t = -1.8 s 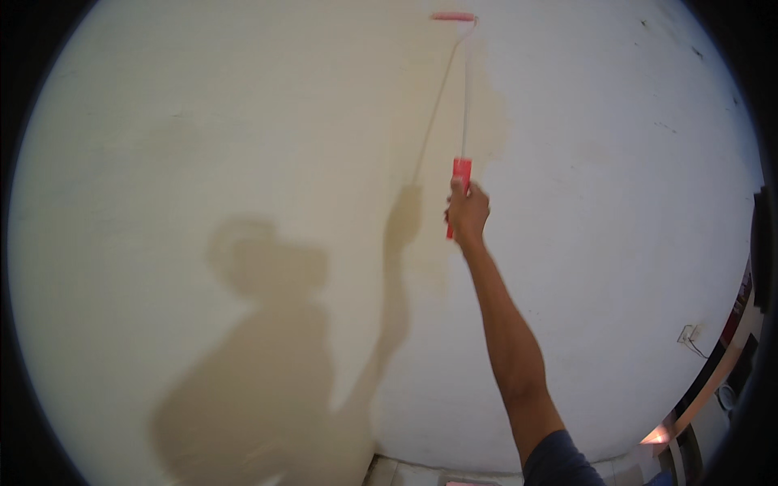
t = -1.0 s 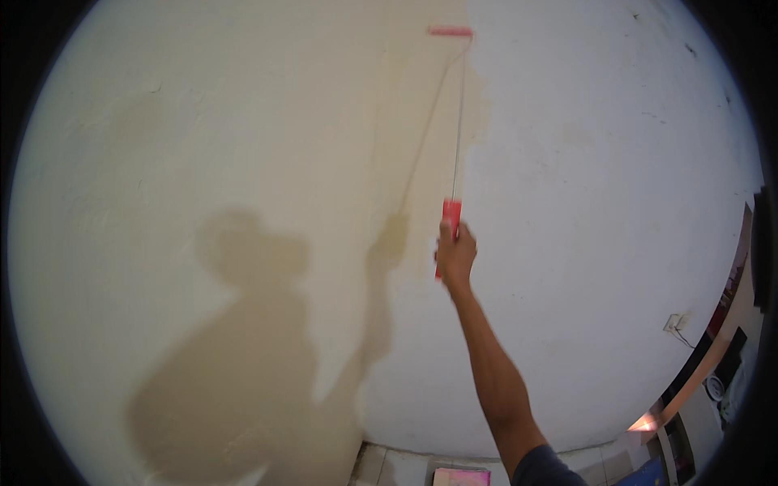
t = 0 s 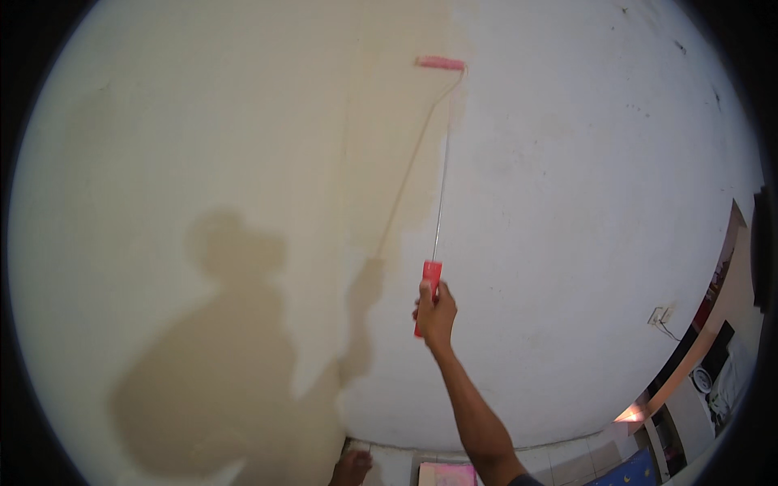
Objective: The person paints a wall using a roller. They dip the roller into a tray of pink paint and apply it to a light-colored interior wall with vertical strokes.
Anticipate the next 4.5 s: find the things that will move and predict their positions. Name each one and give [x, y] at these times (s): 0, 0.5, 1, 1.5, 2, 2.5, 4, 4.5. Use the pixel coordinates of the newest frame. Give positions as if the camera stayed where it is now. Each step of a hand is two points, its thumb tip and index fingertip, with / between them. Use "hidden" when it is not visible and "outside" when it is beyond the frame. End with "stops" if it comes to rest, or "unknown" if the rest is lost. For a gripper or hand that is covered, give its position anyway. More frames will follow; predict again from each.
long paint roller with red handle: [442, 192] [434, 281] [413, 321] [426, 308] [498, 160] [525, 166] [448, 121] [448, 129]
left hand: [367, 462]/[365, 456] [413, 403]/[416, 394] [403, 428]/[397, 431] [418, 408]/[415, 412] [488, 229]/[477, 251] [528, 225]/[512, 246] [439, 166]/[431, 189] [442, 169]/[432, 191]
right hand: [425, 278]/[424, 287] [418, 376]/[422, 381] [449, 462]/[450, 461] outside [509, 472]/[505, 472] [513, 472]/[512, 474] [511, 471]/[507, 471] [502, 480]/[497, 480]

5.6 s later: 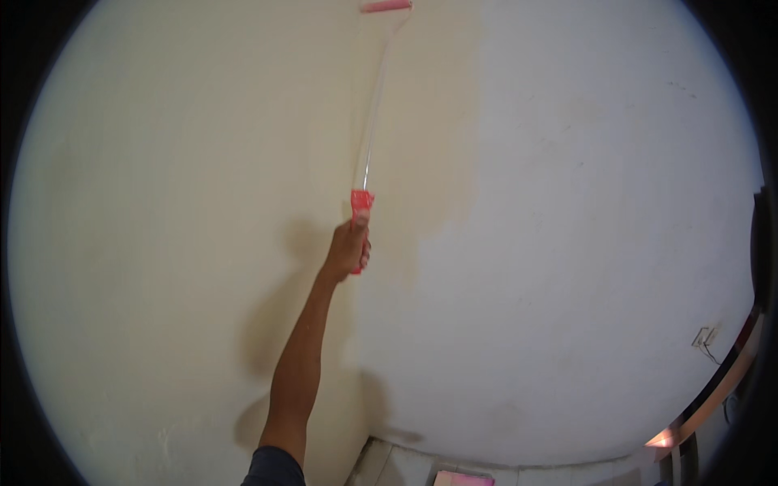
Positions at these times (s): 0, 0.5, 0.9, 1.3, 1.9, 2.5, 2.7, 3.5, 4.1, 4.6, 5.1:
long paint roller with red handle: [372, 134] [384, 265] [394, 340] [409, 386] outside outside outside outside outside [491, 482] [500, 483]
left hand: [362, 211]/[363, 238] [376, 368]/[376, 381] [379, 436]/[377, 440] [381, 476]/[377, 471] outside outside outside outside outside outside outside
right hand: outside outside outside outside outside outside outside outside outside/[531, 485] [519, 481]/[520, 479] [529, 483]/[531, 480]

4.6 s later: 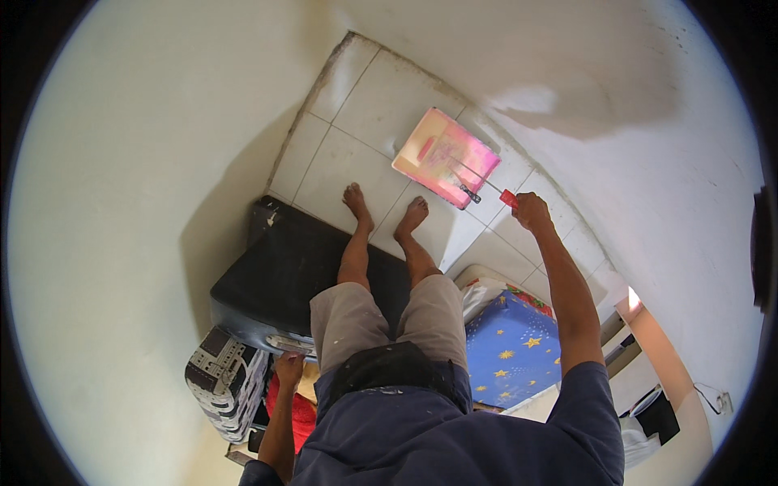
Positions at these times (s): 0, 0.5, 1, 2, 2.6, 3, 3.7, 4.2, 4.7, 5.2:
long paint roller with red handle: [480, 177] [491, 189] [492, 196] [465, 258] [420, 242] [503, 177] [543, 123] [540, 81] [460, 128] [528, 2]
left hand: [302, 354]/[300, 354] [305, 352]/[302, 355] [303, 349]/[302, 352] [258, 268]/[256, 275] [209, 205]/[207, 199] [201, 228]/[200, 222] [194, 228]/[192, 222] stops
right hand: [515, 211]/[520, 208] [525, 227]/[530, 225] [523, 236]/[529, 233] [464, 334]/[475, 333] [349, 339]/[360, 338] [362, 289]/[379, 287] [397, 257]/[417, 253] [387, 232]/[410, 231] [364, 239]/[381, 239] [349, 201]/[377, 203]

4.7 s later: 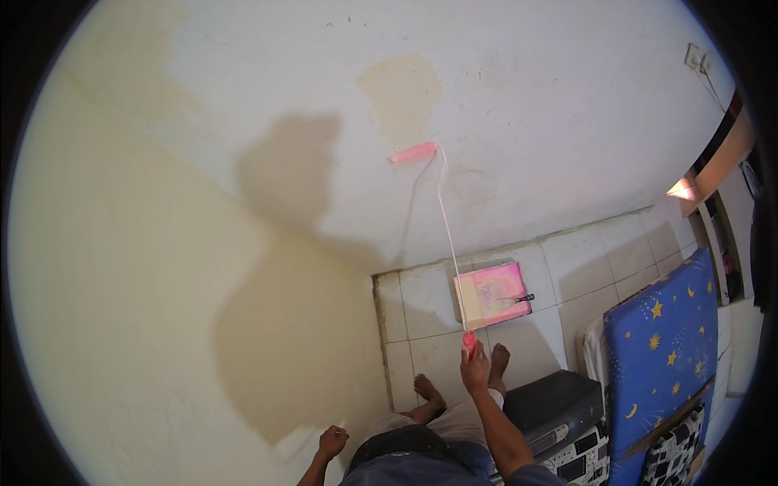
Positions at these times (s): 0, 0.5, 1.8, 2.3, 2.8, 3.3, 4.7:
long paint roller with red handle: [453, 255] [410, 187] [470, 196] [473, 244] [436, 140] [430, 126] [526, 322]
left hand: [346, 435]/[342, 432] [350, 430]/[346, 428] [350, 427]/[346, 426] [349, 427]/[345, 426] [355, 414]/[352, 414] [357, 412]/[355, 413] [435, 389]/[446, 392]
right hand: [465, 348]/[474, 341] [431, 314]/[444, 306] [485, 306]/[497, 301] [481, 341]/[493, 338] [464, 279]/[478, 272] [452, 274]/[466, 268] [566, 374]/[577, 367]

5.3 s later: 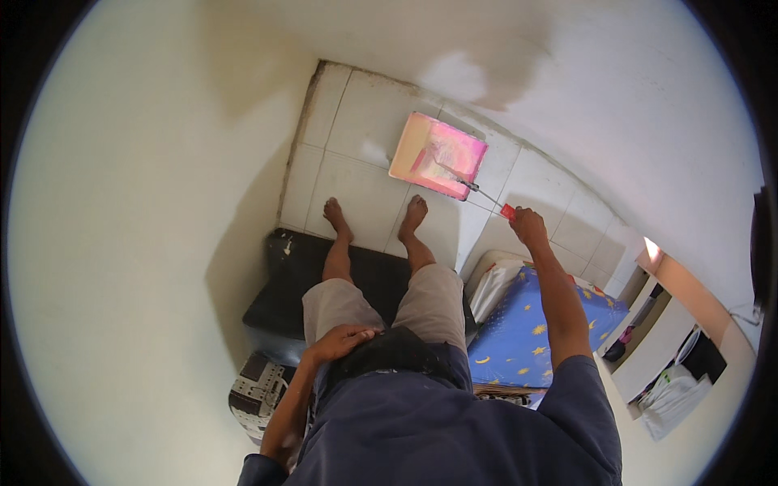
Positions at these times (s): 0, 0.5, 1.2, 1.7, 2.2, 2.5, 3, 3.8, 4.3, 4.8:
long paint roller with red handle: [475, 190] [462, 172] [473, 171] [482, 183] [485, 188] [483, 190] [476, 199] [395, 248] hidden hidden
left hand: [369, 334]/[376, 332] [311, 328]/[311, 322] stops
right hand: [510, 219]/[519, 216] [503, 190]/[507, 188] [511, 195]/[518, 190] [514, 207]/[522, 204] [518, 215]/[525, 210] [516, 215]/[522, 212] [499, 234]/[508, 233] [373, 362]/[386, 359] [262, 335]/[282, 315] [159, 181]/[183, 148]

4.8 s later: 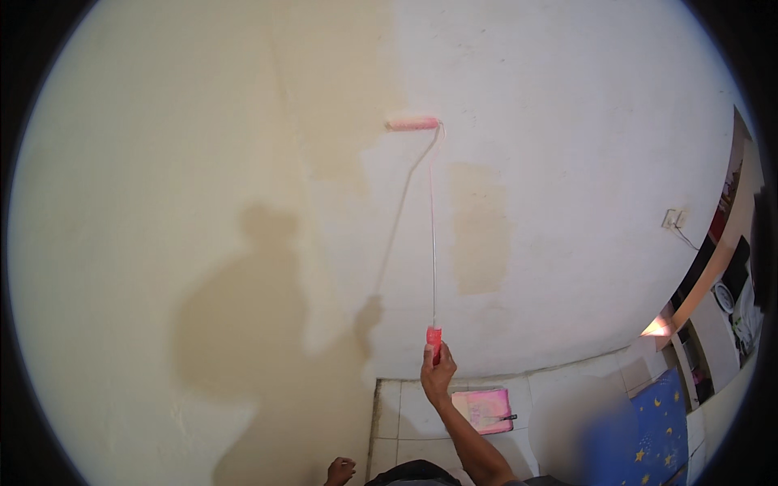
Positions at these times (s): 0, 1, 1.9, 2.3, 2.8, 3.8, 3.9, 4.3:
long paint roller with red handle: [434, 243] [425, 211] [406, 210] [415, 103] [444, 273] [456, 253] [453, 271] [453, 179]
left hand: [354, 463]/[351, 462] [356, 452]/[355, 452] [364, 449]/[361, 448] [368, 445]/[366, 444] [368, 454]/[366, 453] [381, 448]/[378, 447] [380, 448]/[377, 448] [382, 439]/[379, 438]
right hand: [431, 347]/[434, 342] [413, 319]/[423, 311] [401, 318]/[411, 311] [408, 215]/[418, 212] [437, 370]/[446, 362] [447, 358]/[459, 350] [444, 373]/[455, 364] [445, 291]/[457, 281]

